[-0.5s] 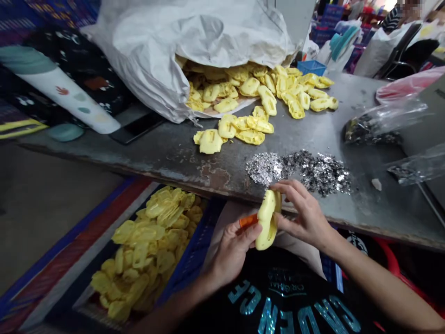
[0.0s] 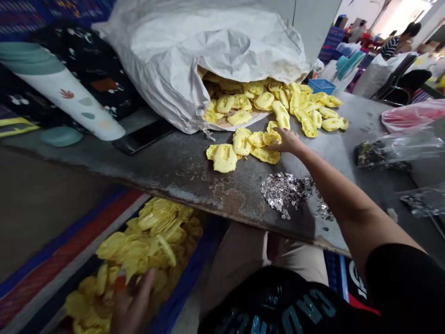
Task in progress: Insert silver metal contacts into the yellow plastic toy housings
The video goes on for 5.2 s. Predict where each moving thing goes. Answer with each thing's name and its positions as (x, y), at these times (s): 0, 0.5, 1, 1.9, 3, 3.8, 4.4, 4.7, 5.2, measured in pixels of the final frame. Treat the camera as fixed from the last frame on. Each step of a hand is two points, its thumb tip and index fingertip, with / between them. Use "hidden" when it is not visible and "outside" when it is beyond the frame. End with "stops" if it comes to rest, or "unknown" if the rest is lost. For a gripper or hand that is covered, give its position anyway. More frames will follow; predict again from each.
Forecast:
yellow plastic toy housing: (272, 138) (291, 231) (343, 317) (324, 266) (344, 272) (330, 292) (334, 294) (333, 293) (339, 301)
small silver metal contact: hidden hidden hidden hidden (357, 246) (340, 261) (346, 261) (347, 264) (350, 271)
right hand: (263, 142)/(268, 131) (283, 242)/(270, 201) (359, 232)/(353, 226) (350, 231)/(346, 230) (359, 250)/(356, 248) (348, 273)/(339, 270) (351, 274)/(347, 272) (354, 274)/(348, 274) (356, 278)/(353, 280)

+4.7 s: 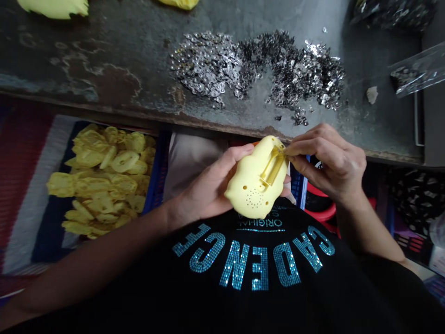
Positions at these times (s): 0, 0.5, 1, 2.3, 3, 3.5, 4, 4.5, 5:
yellow plastic toy housing: (258, 178) (259, 183) (261, 183) (256, 182) (270, 180) (272, 185) (250, 167) (217, 140) (230, 149)
small silver metal contact: (282, 147) (284, 153) (286, 156) (277, 156) hidden hidden hidden hidden hidden
left hand: (265, 143)/(287, 150) (262, 147)/(286, 166) (270, 148)/(287, 163) (259, 148)/(283, 150) (269, 195)/(269, 160) (248, 192)/(255, 159) unknown
right hand: (290, 157)/(281, 157) (290, 160)/(285, 161) (290, 162)/(286, 163) (288, 170)/(274, 159) (279, 166)/(280, 153) (268, 170)/(272, 155) (284, 123)/(273, 119) (291, 126)/(286, 126) (287, 130)/(283, 127)

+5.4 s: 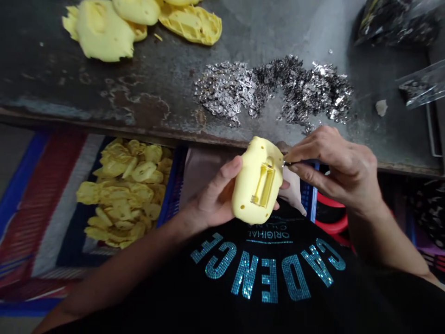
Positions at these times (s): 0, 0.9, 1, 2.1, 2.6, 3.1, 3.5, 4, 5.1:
yellow plastic toy housing: (258, 181) (265, 190) (266, 189) (266, 175) (205, 165) (210, 164) (226, 165) (227, 168) (267, 195)
small silver metal contact: (286, 162) (274, 173) hidden hidden hidden hidden hidden hidden hidden
small silver metal contact: hidden hidden hidden hidden hidden hidden (285, 136) hidden (278, 179)
left hand: (245, 157)/(282, 164) (263, 166)/(284, 168) (264, 167)/(282, 169) (260, 193)/(263, 161) (185, 154)/(211, 141) (195, 158)/(216, 140) (211, 157)/(229, 142) (212, 161)/(231, 142) (261, 177)/(279, 164)
right hand: (287, 171)/(284, 166) (285, 182)/(275, 181) (290, 178)/(283, 176) (268, 174)/(269, 142) (265, 118)/(260, 116) (259, 122)/(259, 125) (284, 132)/(282, 134) (279, 142)/(281, 148) (276, 185)/(283, 185)

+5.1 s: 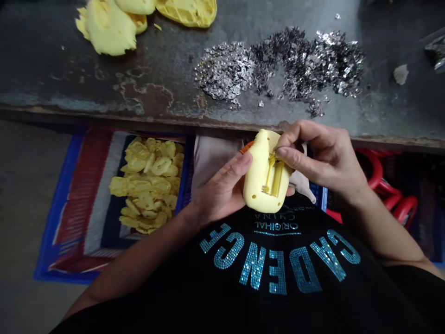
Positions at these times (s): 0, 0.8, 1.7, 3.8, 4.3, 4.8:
yellow plastic toy housing: (268, 172) (271, 175) (287, 160) hidden hidden hidden
yellow plastic toy housing: (188, 10) (188, 10) (188, 10) (252, 131) (263, 163) (260, 149)
small silver metal contact: hidden hidden hidden hidden (312, 114) (327, 122)
left hand: (258, 151)/(280, 142) (260, 151)/(287, 152) (284, 196)/(274, 147) (241, 129)/(258, 113) (258, 143)/(278, 153) (260, 119)/(282, 144)
right hand: (271, 154)/(283, 159) (288, 161)/(281, 159) (287, 168)/(303, 128) (267, 171)/(254, 166) (319, 116)/(317, 116) (340, 126)/(330, 125)

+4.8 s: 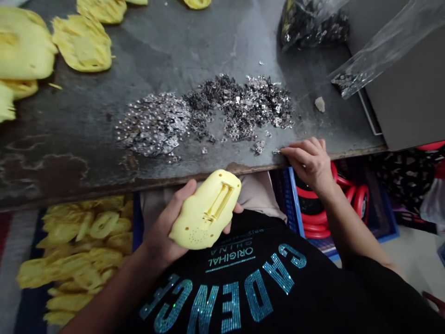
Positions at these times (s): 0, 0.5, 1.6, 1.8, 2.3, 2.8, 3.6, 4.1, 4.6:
yellow plastic toy housing: (207, 210) (211, 210) (231, 225) (232, 223) (232, 224) (246, 200) (252, 225) (102, 210) (175, 212)
small silver metal contact: (276, 151) (274, 150) (244, 199) (242, 199) (246, 198) hidden hidden hidden hidden
left hand: (201, 177)/(235, 189) (203, 174)/(239, 187) (222, 189)/(261, 197) (220, 189)/(261, 198) (221, 192)/(260, 196) (243, 230)/(241, 190) (211, 244)/(226, 204) (103, 248)/(132, 183) (122, 221)/(179, 182)
right hand: (287, 153)/(280, 153) (277, 154)/(275, 155) (253, 206)/(240, 208) (255, 207)/(240, 206) (259, 199)/(245, 203) (244, 202)/(241, 184) (239, 211)/(241, 192) (208, 164)/(214, 167) (207, 154)/(209, 160)

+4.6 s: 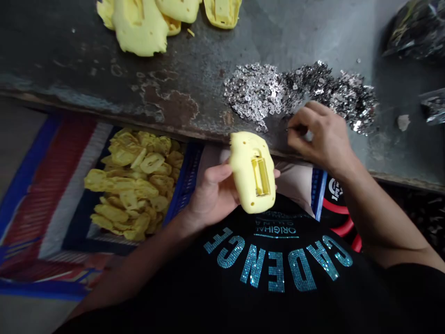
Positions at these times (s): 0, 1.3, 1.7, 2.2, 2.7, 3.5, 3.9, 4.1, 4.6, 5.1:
yellow plastic toy housing: (252, 172) (295, 204) (298, 201) (298, 194) (302, 186) (270, 158) (290, 182) (296, 194) (302, 203) (301, 199)
small silver metal contact: hidden hidden hidden hidden hidden (302, 124) (311, 171) (307, 179) (310, 188) (312, 185)
left hand: (234, 161)/(263, 148) (295, 185)/(311, 182) (295, 183)/(313, 189) (293, 202)/(296, 177) (298, 206)/(296, 193) (259, 149)/(277, 146) (283, 167)/(303, 173) (292, 181)/(307, 181) (300, 188)/(315, 189) (300, 184)/(316, 188)
right hand: (290, 132)/(292, 138) (314, 191)/(315, 194) (312, 185)/(315, 181) (303, 191)/(313, 164) (303, 187)/(320, 160) (303, 127)/(301, 127) (313, 175)/(308, 174) (312, 187)/(306, 184) (319, 200)/(307, 196) (320, 199)/(311, 192)

